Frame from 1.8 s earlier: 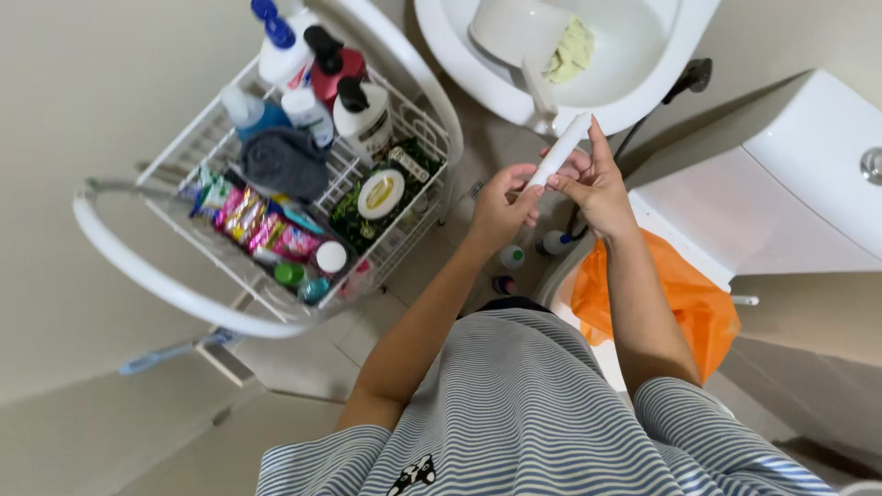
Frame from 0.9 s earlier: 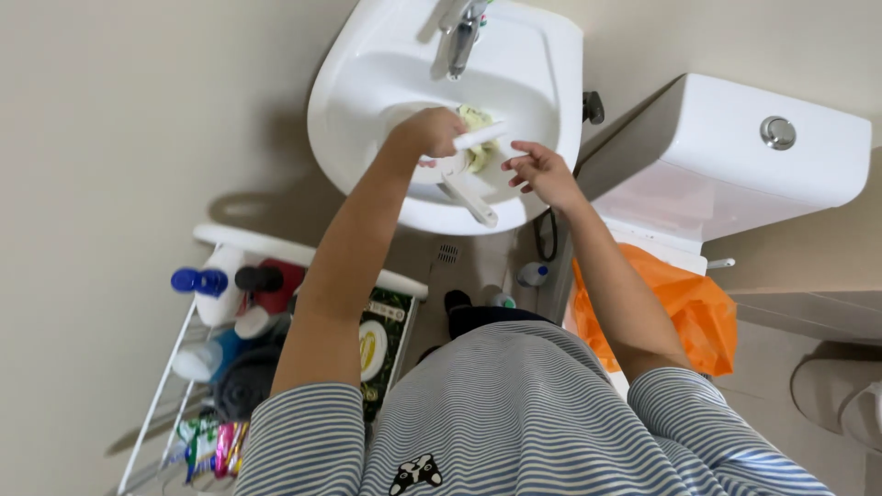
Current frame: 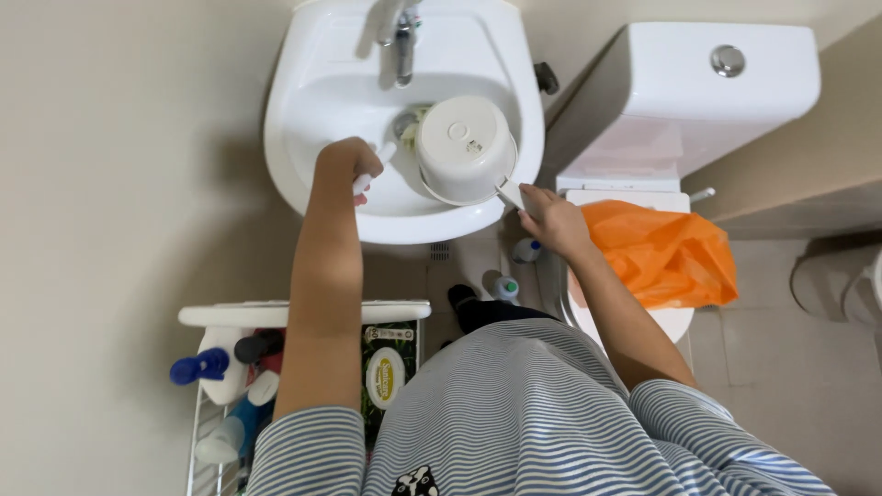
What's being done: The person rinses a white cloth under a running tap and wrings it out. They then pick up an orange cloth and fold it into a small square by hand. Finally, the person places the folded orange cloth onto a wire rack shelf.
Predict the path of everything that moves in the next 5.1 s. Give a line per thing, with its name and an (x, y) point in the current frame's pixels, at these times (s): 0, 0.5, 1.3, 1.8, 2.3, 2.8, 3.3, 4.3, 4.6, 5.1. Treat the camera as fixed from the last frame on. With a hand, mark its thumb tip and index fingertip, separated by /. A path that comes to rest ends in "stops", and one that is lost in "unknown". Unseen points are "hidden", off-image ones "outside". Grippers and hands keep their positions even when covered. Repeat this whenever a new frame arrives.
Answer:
white toilet roll spindle: (372, 171) (507, 130) (560, 101) (464, 129) (373, 141) (369, 142) (388, 137) (389, 113) (392, 112) (396, 105)
white plastic water dipper: (466, 149) (607, 88) (706, 25) (699, 26) stops
crumpled pale yellow cloth: (412, 128) (412, 128) (412, 128) (412, 128) (420, 130) (420, 131) (449, 17) (452, 25) stops
left hand: (373, 175)/(377, 164) (500, 142)/(495, 131) (547, 116)/(546, 107) (450, 133)/(452, 131) (364, 156)/(367, 150) (362, 160)/(365, 150) (381, 150)/(379, 145) (389, 118)/(383, 110) stops
right hand: (522, 214)/(525, 184) (604, 187)/(604, 168) (705, 67)/(671, 72) (641, 155)/(615, 153) (433, 166)/(422, 123) (442, 136)/(440, 134) (462, 37)/(455, 14) (389, 59)/(376, 39) (395, 64)/(382, 29) (392, 115)/(397, 116)

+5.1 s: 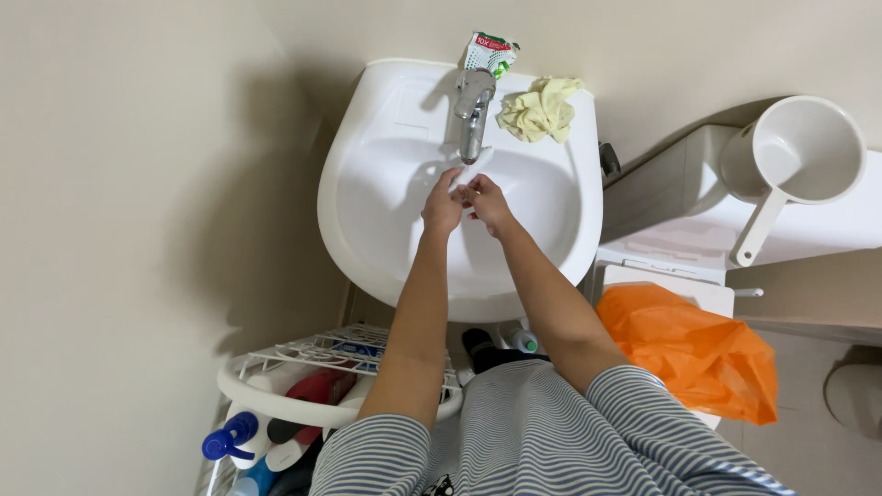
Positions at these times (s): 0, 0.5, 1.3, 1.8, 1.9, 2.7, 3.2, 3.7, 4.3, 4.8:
white toilet roll spindle: (466, 175) (465, 182) (470, 172) (472, 186) (473, 187) (470, 188) (457, 174) (467, 172) (447, 165) (477, 193)
left hand: (458, 190)/(456, 173) (461, 201)/(457, 183) (463, 164)/(453, 152) (463, 165)/(467, 170) (469, 172)/(469, 166) (470, 178)/(465, 165) (463, 177)/(461, 167) (462, 167)/(457, 159) (445, 159)/(435, 150) (460, 163)/(461, 156)
right hand: (461, 186)/(464, 186) (456, 192)/(458, 182) (477, 191)/(474, 187) (478, 203)/(468, 193) (479, 209)/(469, 201) (472, 211)/(480, 202) (467, 200)/(462, 188) (483, 192)/(474, 183) (478, 184)/(472, 181) (499, 214)/(493, 209)

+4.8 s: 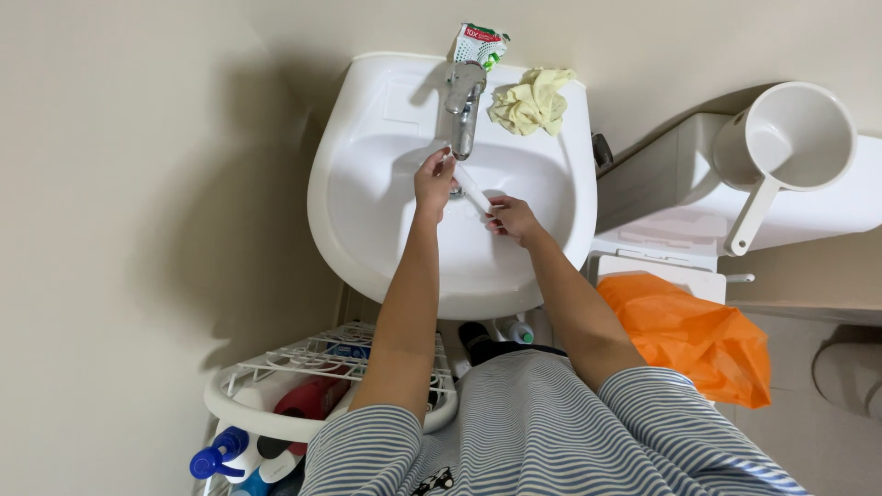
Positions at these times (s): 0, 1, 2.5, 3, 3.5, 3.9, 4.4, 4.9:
white toilet roll spindle: (470, 187) (471, 195) (449, 181) (494, 217) (571, 319) (661, 318) (612, 382) (719, 489)
left hand: (452, 157)/(452, 151) (463, 163)/(465, 155) (454, 178)/(449, 173) (507, 225)/(504, 203) (565, 338)/(566, 306) (512, 322)/(517, 297) (576, 335)/(587, 321) (683, 452)/(677, 454)
right hand: (492, 209)/(487, 203) (486, 218)/(482, 217) (461, 210)/(460, 213) (493, 253)/(486, 247) (580, 328)/(586, 300) (655, 354)/(650, 354) (634, 407)/(640, 405) outside

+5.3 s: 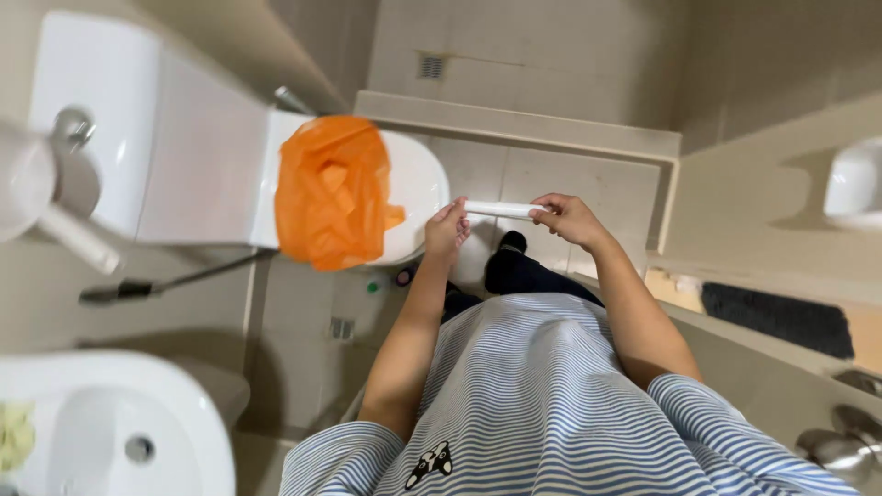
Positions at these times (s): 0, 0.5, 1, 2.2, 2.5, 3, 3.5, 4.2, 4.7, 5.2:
white toilet roll spindle: (502, 209) (640, 146) (766, 151) (849, 193) (872, 185) (869, 184) (866, 177) (852, 174) (860, 174) (862, 184)
left hand: (462, 201)/(467, 201) (609, 126)/(605, 131) (748, 118)/(740, 121) (791, 131)/(783, 134) (784, 123)/(775, 129) (784, 116)/(775, 123) (787, 108)/(777, 115) (784, 114)/(774, 120) (778, 118)/(769, 125) (776, 132)/(763, 140)
right hand: (534, 212)/(532, 207) (673, 167)/(673, 162) (778, 183)/(768, 180) (847, 217)/(838, 213) (875, 204)/(867, 200) (875, 203)/(864, 199) (874, 195)/(862, 191) (858, 191)/(849, 191) (866, 193)/(855, 197) (838, 209)/(830, 212)

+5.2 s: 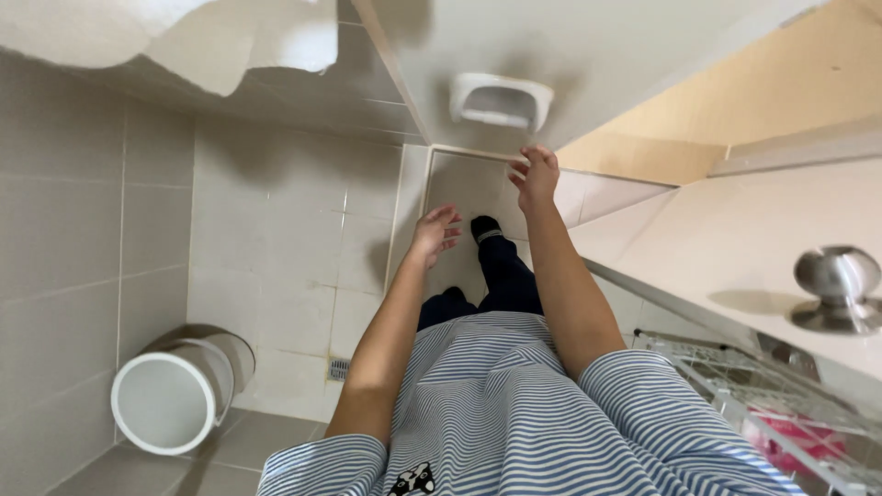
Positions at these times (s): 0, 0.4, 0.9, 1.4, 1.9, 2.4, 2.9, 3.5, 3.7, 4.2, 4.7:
orange plastic bag: hidden hidden hidden hidden outside outside outside outside outside outside (710, 429)
cream door with metal knob: (744, 248) (776, 251) (796, 299) (843, 320) stops
left hand: (453, 209)/(456, 207) (485, 247)/(490, 242) (552, 294)/(558, 286) (715, 407)/(718, 401) (697, 421)/(693, 417) (644, 475)/(641, 471) outside/(576, 491) outside outside outside (818, 489)/(777, 474)
right hand: (532, 147)/(532, 145) (601, 249)/(644, 252) (632, 318)/(673, 313) (675, 400)/(716, 400) (647, 456)/(657, 460) outside outside outside outside outside (628, 470)/(635, 474)

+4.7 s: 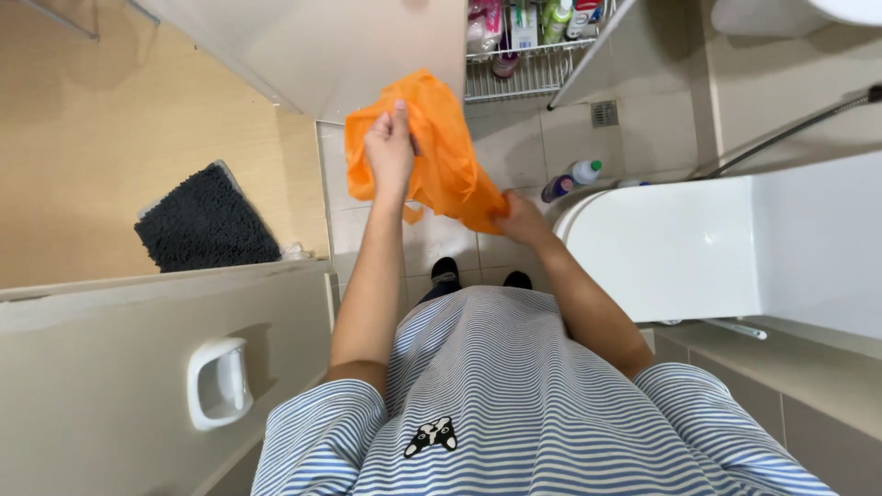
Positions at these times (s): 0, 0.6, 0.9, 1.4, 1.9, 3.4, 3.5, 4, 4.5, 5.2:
orange plastic bag: (430, 149) (461, 124) (475, 122) (493, 150) (540, 162) (494, 159) (495, 157) (464, 135) (443, 155) (465, 149)
left hand: (400, 105)/(406, 133) (428, 142)/(356, 124) (381, 125)/(389, 125) (418, 134)/(389, 111) (535, 139)/(524, 127) (446, 109)/(444, 110) (444, 111)/(445, 116) (409, 103)/(418, 104) (377, 118)/(388, 119) (357, 126)/(356, 124)
right hand: (488, 214)/(496, 199) (543, 102)/(544, 103) (572, 101)/(575, 97) (585, 118)/(571, 115) (556, 84)/(547, 74) (602, 140)/(620, 131) (598, 133)/(614, 137) (554, 117)/(555, 114) (517, 135)/(516, 138) (570, 103)/(577, 96)

